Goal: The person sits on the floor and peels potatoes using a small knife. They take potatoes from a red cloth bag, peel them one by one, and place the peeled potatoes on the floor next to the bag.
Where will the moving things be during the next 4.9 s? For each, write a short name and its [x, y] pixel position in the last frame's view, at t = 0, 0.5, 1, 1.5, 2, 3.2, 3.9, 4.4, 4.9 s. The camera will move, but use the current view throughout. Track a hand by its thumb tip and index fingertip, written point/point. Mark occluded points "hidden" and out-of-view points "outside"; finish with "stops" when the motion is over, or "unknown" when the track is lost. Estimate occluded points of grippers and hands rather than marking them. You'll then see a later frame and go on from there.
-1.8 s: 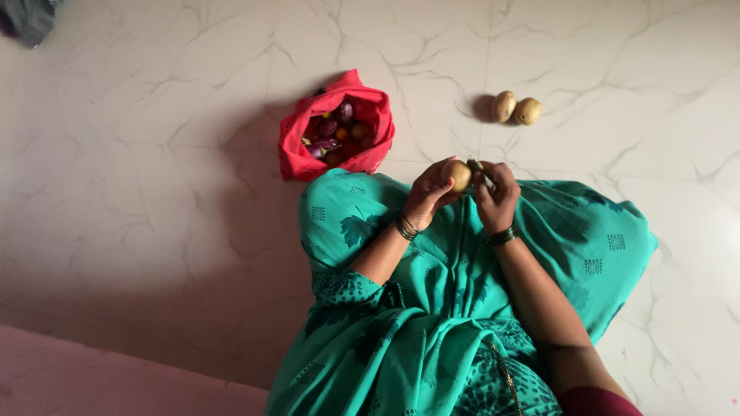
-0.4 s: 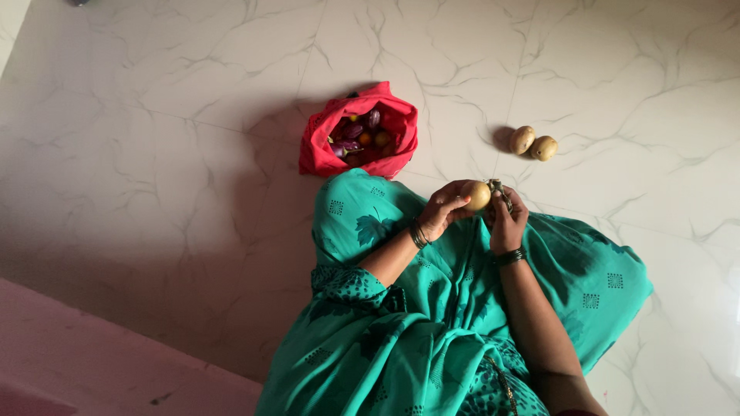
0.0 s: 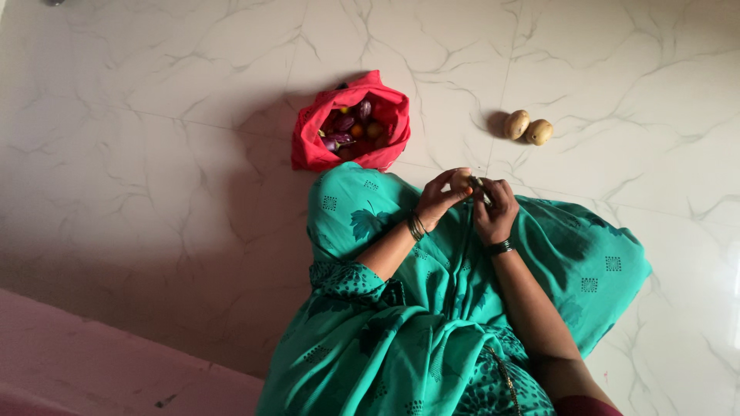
round yellow-brown potato: [461, 181] [461, 183] [458, 196] [456, 183] [508, 175] [528, 170] [515, 160] stops
small dark patterned cloth: [479, 188] [486, 192] [494, 194] [490, 197] [590, 206] [594, 212] [539, 199] [504, 197] [504, 196]
red cloth bag of vegetables: [351, 126] [351, 126] [351, 126] [351, 126] [351, 126] [351, 126] [351, 126] [329, 133] [328, 130]
left hand: [469, 191]/[468, 171] [455, 182]/[461, 173] [450, 184]/[469, 188] [458, 183]/[464, 170] [523, 188]/[517, 157] [525, 185]/[544, 166] [351, 124]/[352, 124] [350, 127]/[365, 101] [329, 144]/[320, 116]
right hand: [480, 192]/[482, 182] [479, 188]/[481, 181] [490, 192]/[492, 181] [485, 197]/[488, 189] [594, 204]/[595, 200] [603, 213]/[602, 207] [544, 198]/[542, 196] [507, 194]/[504, 193] [505, 193]/[502, 190]

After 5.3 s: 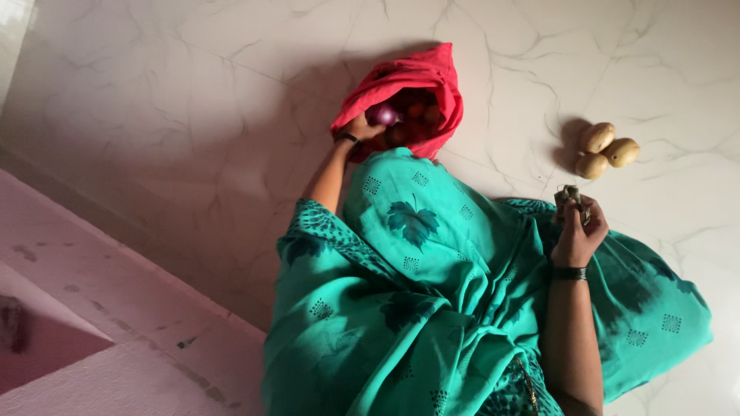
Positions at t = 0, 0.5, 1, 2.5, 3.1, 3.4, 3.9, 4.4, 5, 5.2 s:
oval yellow-brown potato: hidden hidden [379, 117] [530, 195] [530, 180] [539, 197] [527, 178] [533, 193] stops
small dark patterned cloth: [570, 202] [571, 201] [566, 201] [564, 194] [532, 198] [568, 191] [530, 195] [559, 192] [565, 192] [554, 192]
red cloth bag of vegetables: [401, 107] [403, 103] [399, 104] [464, 118] stops
left hand: [383, 114]/[378, 100] [394, 124]/[392, 111] [387, 124]/[377, 104] [534, 170]/[548, 178] [520, 158]/[545, 169] [542, 167]/[571, 176] [517, 155]/[542, 161] [532, 163]/[559, 166] [541, 167]/[563, 173] [531, 162]/[555, 166]
right hand: [573, 200]/[570, 198] [572, 199]/[570, 198] [567, 199]/[567, 197] [554, 194]/[558, 182] [534, 212]/[535, 202] [563, 194]/[571, 185] [530, 215]/[528, 199] [557, 205]/[564, 189] [563, 201]/[569, 188] [556, 205]/[559, 191]

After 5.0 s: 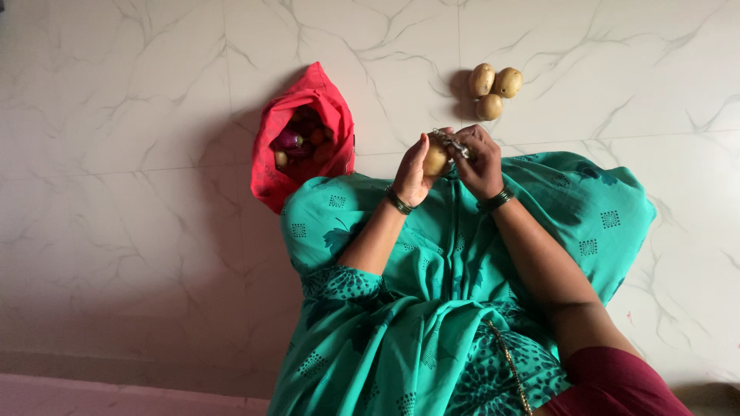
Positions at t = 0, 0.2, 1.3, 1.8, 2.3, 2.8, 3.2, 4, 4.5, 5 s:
oval yellow-brown potato: [435, 158] [432, 158] [426, 147] [427, 155] [428, 162] [425, 150] [434, 158] [432, 155] [426, 144] [434, 155]
small dark patterned cloth: [452, 146] [444, 150] [424, 163] [441, 152] [435, 158] [421, 168] [454, 148] [459, 143] [420, 160] [457, 143]
left hand: [422, 134]/[446, 130] [414, 134]/[438, 127] [410, 134]/[426, 128] [414, 135]/[430, 127] [420, 139]/[437, 138] [407, 139]/[429, 138] [414, 140]/[444, 143] [407, 136]/[441, 139] [400, 136]/[432, 131] [420, 139]/[442, 137]
right hand: [456, 153]/[452, 141] [452, 160]/[445, 147] [432, 175]/[420, 160] [447, 160]/[440, 144] [449, 165]/[438, 149] [432, 179]/[422, 162] [454, 152]/[451, 138] [454, 147]/[451, 136] [432, 176]/[420, 160] [454, 144]/[453, 134]

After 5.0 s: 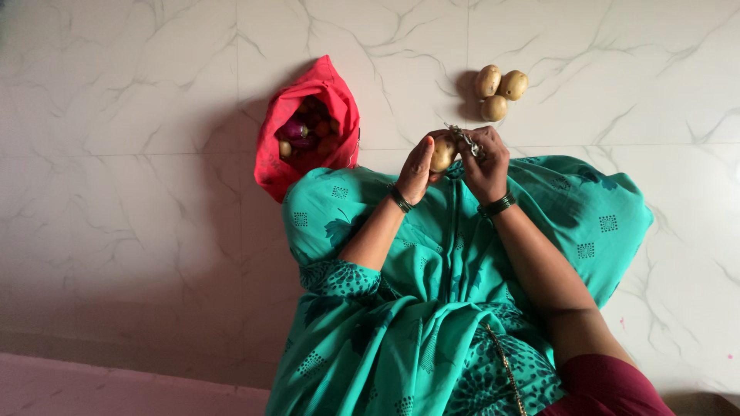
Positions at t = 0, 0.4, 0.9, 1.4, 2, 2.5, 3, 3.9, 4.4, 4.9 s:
oval yellow-brown potato: [442, 154] [430, 141] [438, 148] [434, 148] [434, 141] [431, 154] [441, 155] [442, 155] [436, 152] [437, 147]
small dark patterned cloth: [466, 142] [427, 163] [457, 142] [447, 143] [431, 160] [443, 153] [460, 144] [460, 145] [443, 147] [431, 161]
left hand: [428, 136]/[450, 135] [408, 131]/[434, 128] [422, 133]/[445, 130] [420, 132]/[444, 128] [417, 131]/[438, 124] [404, 133]/[443, 130] [424, 133]/[448, 132] [429, 138]/[449, 135] [422, 136]/[446, 129] [414, 135]/[439, 131]
right hand: [463, 144]/[462, 133] [437, 177]/[425, 163] [461, 151]/[455, 134] [458, 153]/[448, 140] [444, 172]/[429, 156] [450, 159]/[443, 144] [464, 147]/[455, 134] [462, 151]/[457, 135] [458, 161]/[446, 143] [444, 173]/[432, 155]

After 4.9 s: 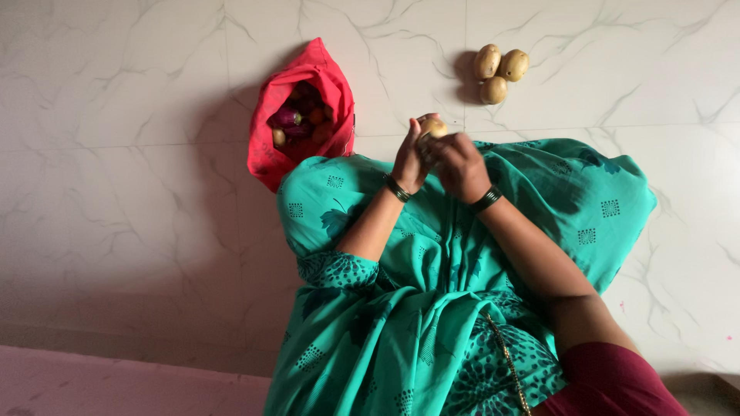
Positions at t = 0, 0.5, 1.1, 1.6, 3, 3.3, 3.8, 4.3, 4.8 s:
small dark patterned cloth: [428, 147] [465, 128] [445, 134] [441, 139] [462, 129] [453, 138] [462, 128] [437, 147] [462, 130]
left hand: [410, 119]/[437, 115] [424, 121]/[447, 116] [420, 121]/[438, 111] [417, 121]/[435, 111] [433, 131]/[442, 114] [436, 130]/[441, 113] [431, 127]/[450, 119] [425, 123]/[441, 118] [435, 128]/[443, 115]
right hand: [442, 160]/[430, 141] [460, 131]/[456, 122] [456, 147]/[445, 125] [447, 146]/[440, 129] [459, 130]/[455, 120] [457, 145]/[450, 128] [461, 128]/[457, 114] [444, 147]/[435, 130] [463, 135]/[456, 117]

